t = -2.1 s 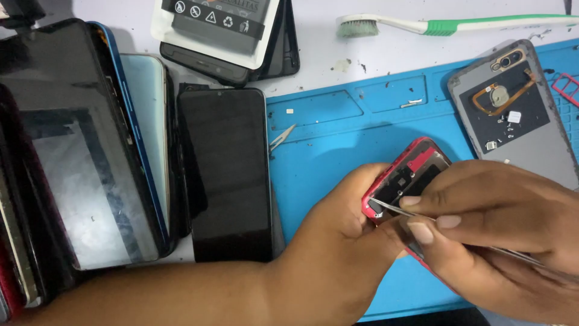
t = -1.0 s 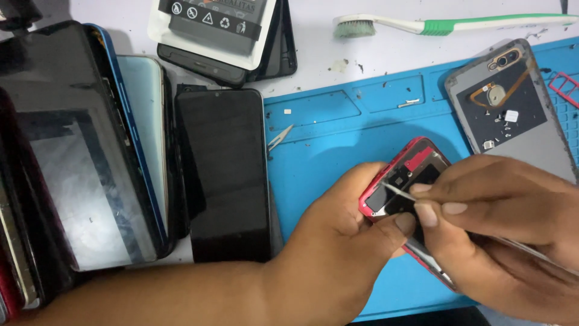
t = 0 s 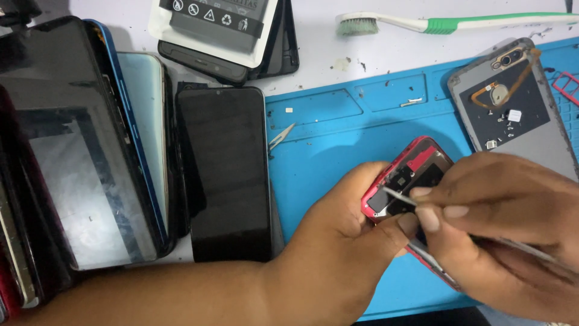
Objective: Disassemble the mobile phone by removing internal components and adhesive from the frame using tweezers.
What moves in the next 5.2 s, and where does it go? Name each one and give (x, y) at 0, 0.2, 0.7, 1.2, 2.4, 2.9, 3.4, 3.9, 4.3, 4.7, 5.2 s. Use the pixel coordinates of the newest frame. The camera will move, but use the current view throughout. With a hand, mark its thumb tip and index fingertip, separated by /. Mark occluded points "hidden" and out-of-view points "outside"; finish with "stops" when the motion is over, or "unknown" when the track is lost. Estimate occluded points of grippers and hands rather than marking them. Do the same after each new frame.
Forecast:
curved metal tweezers: (483, 232) (496, 226) (484, 227) (491, 232) (486, 228) (497, 216) (490, 220) (494, 211) (502, 206) (523, 180) (491, 234)
left hand: (419, 213)/(422, 175) (412, 217)/(419, 178) (419, 213)/(422, 175) (417, 218)/(422, 178) (419, 216)/(424, 178) (416, 217)/(422, 179) (421, 214)/(421, 179) (420, 218)/(422, 173) (417, 221)/(429, 172) (415, 218)/(424, 179) (410, 234)/(415, 170)
right hand: (432, 217)/(448, 215) (441, 202)/(468, 205) (432, 211)/(446, 209) (438, 215)/(459, 212) (435, 215)/(444, 211) (439, 201)/(464, 198) (429, 214)/(444, 205) (424, 211)/(457, 211) (420, 210)/(452, 205) (442, 156)/(464, 189) (450, 234)/(448, 221)

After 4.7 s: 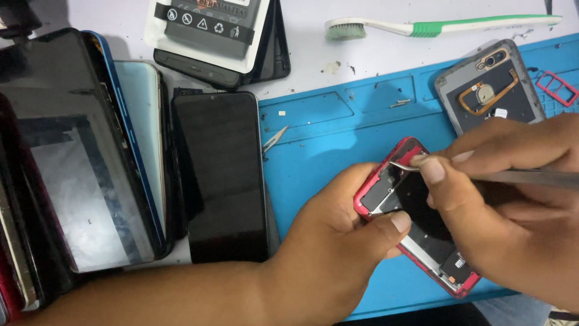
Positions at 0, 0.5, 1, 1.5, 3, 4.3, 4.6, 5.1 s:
red phone frame: (425, 217) (420, 207) (419, 207) (421, 207) (417, 208) (424, 211) stops
curved metal tweezers: (503, 177) (473, 229) (467, 220) (472, 222) (459, 231) (464, 245) (478, 230) (471, 242)
left hand: (402, 216)/(412, 178) (398, 231)/(402, 169) (410, 241)/(407, 146) (400, 206)/(410, 146) (400, 209)/(402, 144) (407, 205)/(405, 149) (409, 202)/(407, 149) (403, 207)/(405, 153)
right hand: (427, 155)/(449, 187) (435, 230)/(433, 217) (428, 228)/(453, 220) (425, 209)/(447, 226) (417, 231)/(434, 229) (422, 214)/(416, 217) (426, 217)/(424, 223) (420, 241)/(418, 236)

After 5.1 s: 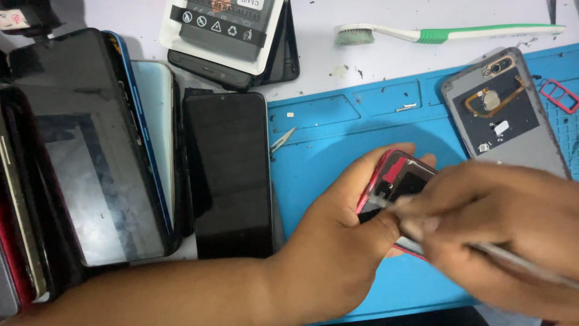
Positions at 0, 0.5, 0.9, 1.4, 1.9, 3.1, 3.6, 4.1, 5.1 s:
curved metal tweezers: (476, 244) (475, 237) (487, 219) (480, 219) (483, 214) (484, 212) (482, 216) (494, 204) (488, 203)
left hand: (410, 207)/(412, 155) (419, 201)/(425, 160) (424, 204)/(426, 163) (419, 208)/(414, 160) (412, 209)/(415, 161) (410, 209)/(419, 161) (418, 206)/(415, 158) (408, 209)/(414, 157) (408, 208)/(416, 159)
right hand: (426, 241)/(424, 237) (418, 227)/(420, 241) (421, 207)/(431, 212) (428, 220)/(451, 218) (422, 203)/(437, 216) (422, 202)/(442, 207) (425, 212)/(449, 208) (428, 185)/(455, 186) (416, 177)/(420, 195)

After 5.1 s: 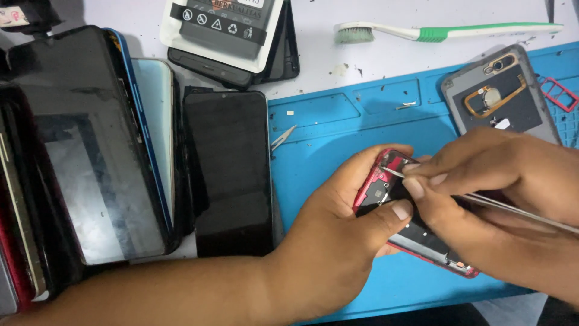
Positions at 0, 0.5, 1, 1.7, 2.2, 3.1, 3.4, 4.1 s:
red phone frame: (427, 213) (427, 215) (438, 220) (442, 226) (431, 220) (426, 217) (427, 217) (432, 221)
curved metal tweezers: (486, 200) (486, 217) outside (577, 83) (517, 180) (475, 221) (478, 223) (481, 227)
left hand: (406, 205)/(414, 157) (415, 200)/(414, 157) (413, 208)/(405, 158) (409, 208)/(403, 158) (412, 215)/(409, 165) (410, 221)/(415, 151) (412, 217)/(418, 149) (407, 208)/(425, 159)
right hand: (415, 175)/(419, 192) (392, 193)/(459, 237) (517, 123)/(543, 91) outside/(567, 65) (512, 182)/(494, 182) (452, 232)/(480, 222) (453, 229)/(470, 224) (437, 227)/(464, 234)

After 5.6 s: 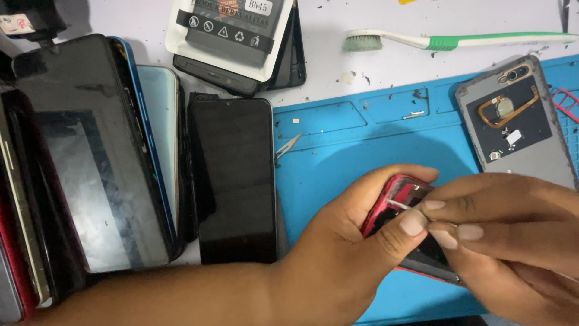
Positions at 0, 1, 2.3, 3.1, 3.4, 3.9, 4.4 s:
curved metal tweezers: (490, 238) (496, 238) (491, 239) (499, 227) (491, 232) (502, 232) (489, 238)
right hand: (438, 232)/(462, 235) (448, 234)/(465, 234) (438, 234)/(452, 229) (450, 218)/(466, 221) (443, 223)/(453, 229) (450, 218)/(463, 221) (435, 220)/(447, 218)

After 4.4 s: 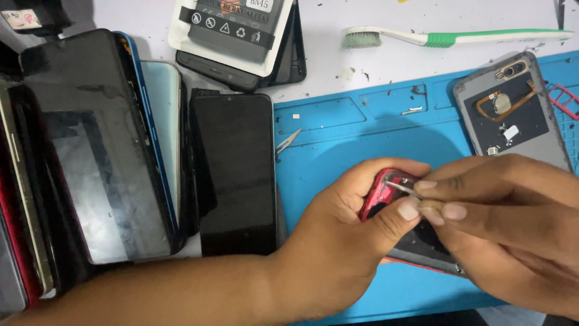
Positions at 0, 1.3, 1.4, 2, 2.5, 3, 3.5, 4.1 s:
curved metal tweezers: (487, 227) (488, 232) (484, 234) (492, 226) (490, 230) (495, 221) (496, 217) (497, 227)
left hand: (418, 202)/(425, 173) (432, 212)/(426, 172) (431, 217)/(427, 173) (429, 211)/(426, 172) (431, 211)/(426, 175) (427, 210)/(426, 174) (421, 204)/(423, 170) (425, 212)/(424, 173)
right hand: (434, 212)/(445, 208) (432, 222)/(440, 215) (432, 227)/(436, 220) (443, 216)/(445, 209) (435, 219)/(441, 215) (441, 214)/(445, 212) (435, 206)/(443, 204) (434, 223)/(434, 213)

